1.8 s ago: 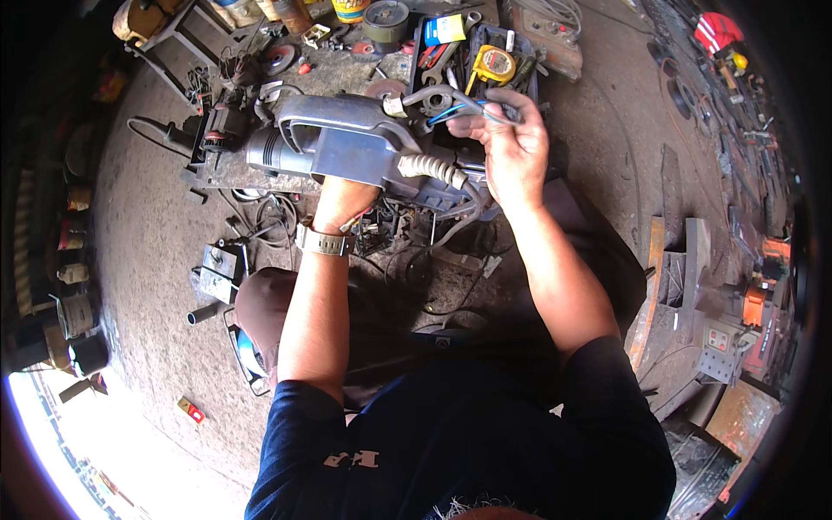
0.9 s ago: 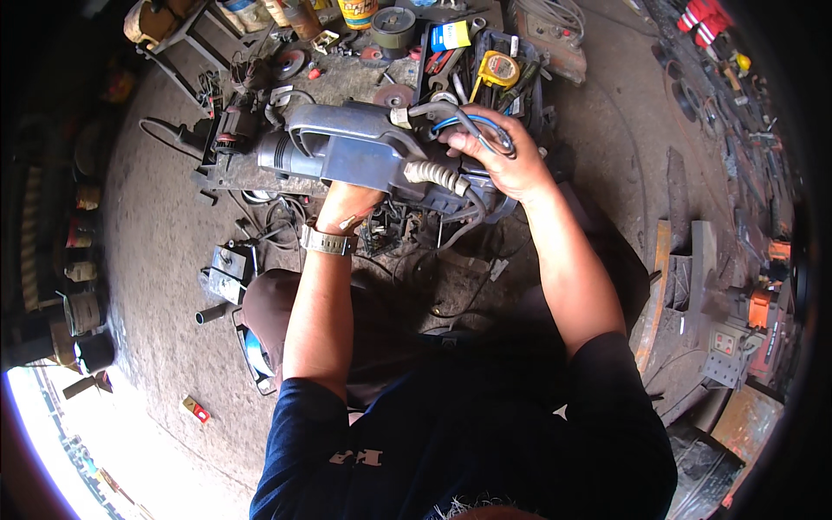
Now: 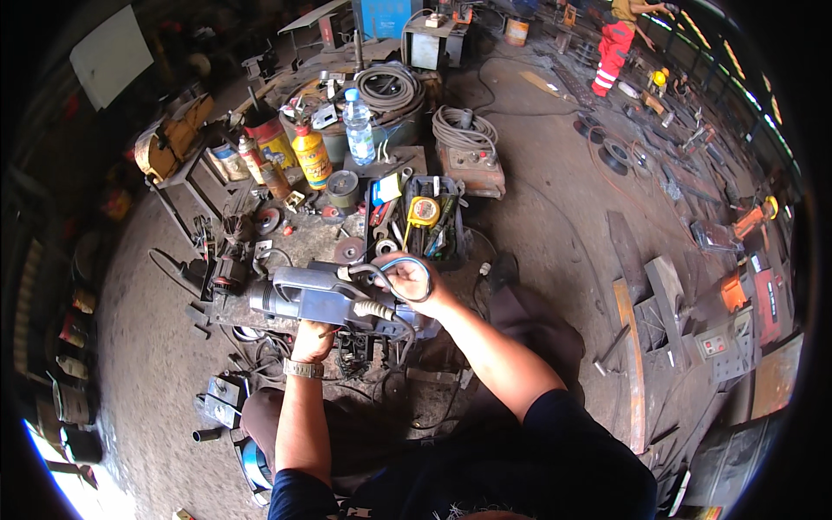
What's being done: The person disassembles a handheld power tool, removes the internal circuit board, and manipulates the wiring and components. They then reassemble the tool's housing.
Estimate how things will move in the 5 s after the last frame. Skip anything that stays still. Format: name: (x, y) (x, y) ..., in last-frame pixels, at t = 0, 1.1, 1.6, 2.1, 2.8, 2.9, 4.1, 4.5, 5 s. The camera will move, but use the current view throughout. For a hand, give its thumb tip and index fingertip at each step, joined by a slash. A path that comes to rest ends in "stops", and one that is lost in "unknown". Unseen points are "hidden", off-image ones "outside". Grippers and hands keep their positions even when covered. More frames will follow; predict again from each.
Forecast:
grey power tool with loop handle: (328, 303) (340, 293) (338, 292) (338, 291) (339, 293) (338, 291) (344, 284) (332, 293) (332, 293)
blue and grey wire pair: (411, 261) (436, 240) (434, 241) (440, 240) (452, 236) (454, 237) (467, 251) (448, 275) (446, 276)
left hand: (339, 316)/(343, 299) (362, 322)/(357, 309) (361, 323)/(352, 310) (342, 305)/(344, 295) (352, 296)/(353, 285) (352, 295)/(354, 285) (347, 306)/(351, 292) (343, 297)/(344, 298) (341, 293)/(343, 296)
right hand: (387, 272)/(382, 267) (399, 250)/(394, 251) (395, 252)/(393, 254) (406, 246)/(403, 246) (407, 248)/(401, 242) (393, 264)/(390, 253) (390, 263)/(385, 266) (388, 270)/(386, 265) (386, 265)/(383, 258)

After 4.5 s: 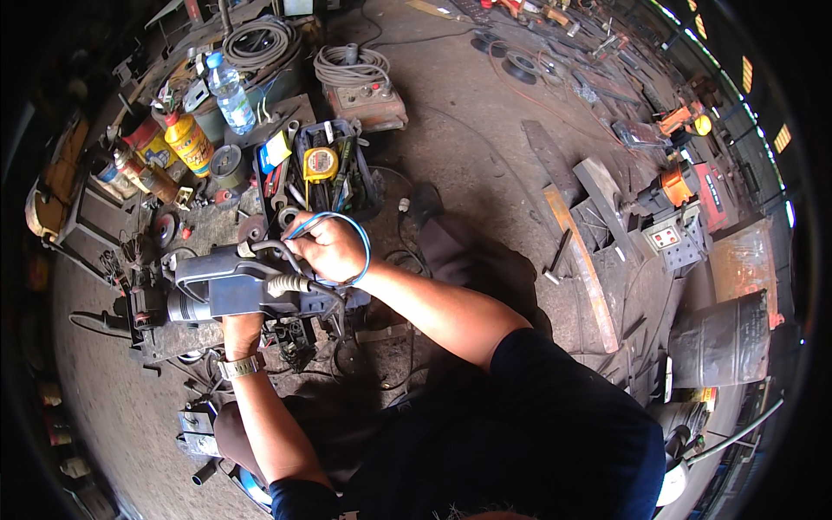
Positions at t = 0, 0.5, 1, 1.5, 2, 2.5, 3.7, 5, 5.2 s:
grey power tool with loop handle: (243, 290) (243, 290) (245, 289) (247, 283) (243, 295) (245, 297) (263, 261) stops
blue and grey wire pair: (359, 230) (358, 232) (367, 199) (389, 186) (381, 181) hidden hidden hidden hidden
left hand: (256, 290)/(257, 290) (252, 287)/(255, 288) (265, 282)/(266, 277) (265, 275)/(260, 260) (257, 300)/(251, 284) (258, 289)/(253, 276) (271, 224)/(273, 225) stops
right hand: (290, 246)/(286, 242) (286, 241)/(281, 234) (297, 225)/(296, 224) (332, 193)/(328, 189) (331, 188)/(322, 187) (432, 243)/(436, 209) (284, 189)/(276, 178) (284, 194)/(278, 184) (285, 194)/(278, 186)

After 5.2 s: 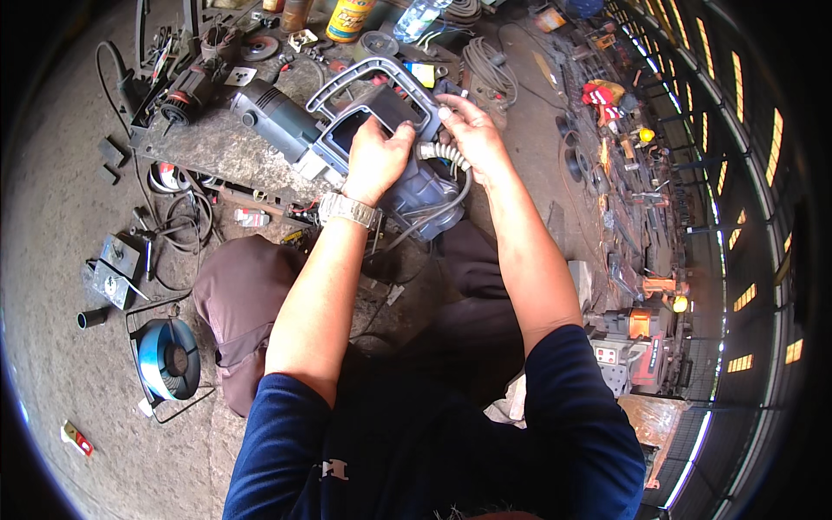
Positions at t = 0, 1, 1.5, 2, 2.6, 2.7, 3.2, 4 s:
left hand: (410, 124)/(394, 120) (421, 128)/(407, 128) (419, 128)/(406, 129) (420, 128)/(407, 130) (424, 130)/(408, 134) stops
right hand: (438, 111)/(432, 100) (451, 113)/(446, 103) (450, 113)/(446, 103) (452, 114)/(447, 103) (454, 112)/(448, 102) (454, 113)/(448, 102) (451, 113)/(446, 104) (445, 120)/(442, 109)

